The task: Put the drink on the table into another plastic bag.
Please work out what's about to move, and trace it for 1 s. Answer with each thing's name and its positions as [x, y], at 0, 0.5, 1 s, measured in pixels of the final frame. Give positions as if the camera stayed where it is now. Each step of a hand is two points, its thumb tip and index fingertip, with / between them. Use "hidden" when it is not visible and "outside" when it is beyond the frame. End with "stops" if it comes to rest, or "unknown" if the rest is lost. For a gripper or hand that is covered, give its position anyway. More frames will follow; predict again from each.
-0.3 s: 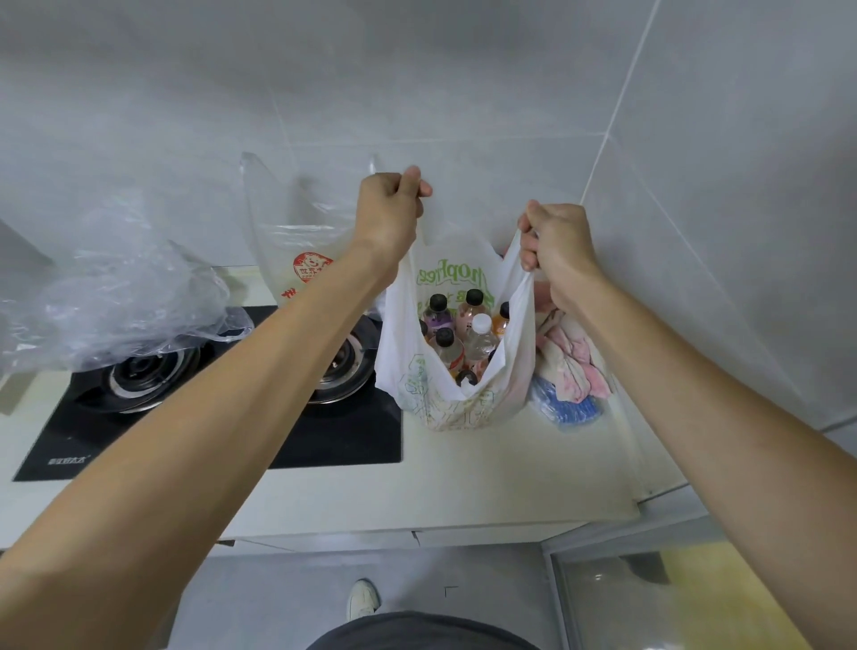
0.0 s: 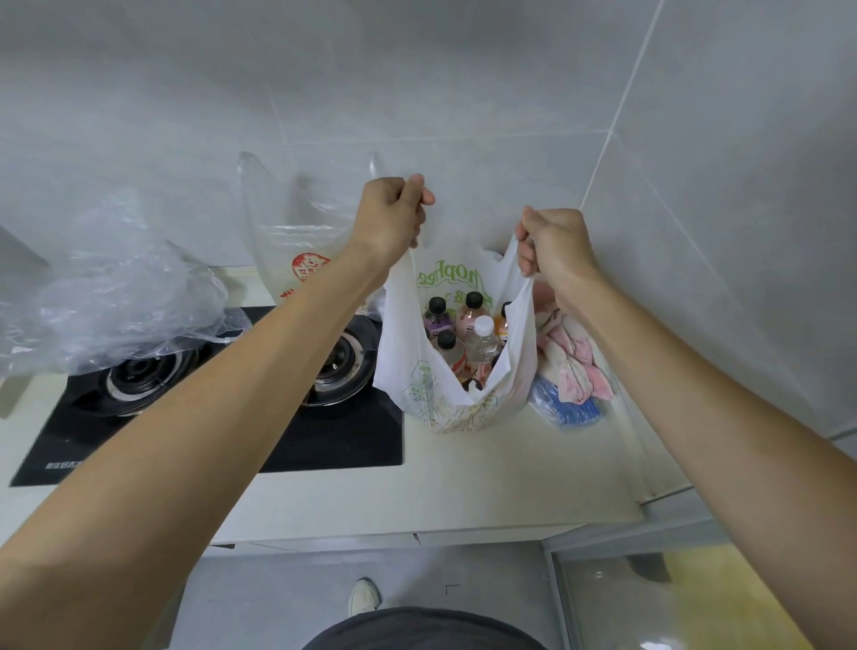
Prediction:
white plastic bag of drink bottles: [455, 344] [461, 357] [464, 381]
left hand: [413, 177]/[427, 207] [415, 215]/[427, 243] [423, 274]/[434, 303]
right hand: [528, 213]/[521, 241] [530, 255]/[517, 276] [523, 317]/[517, 330]

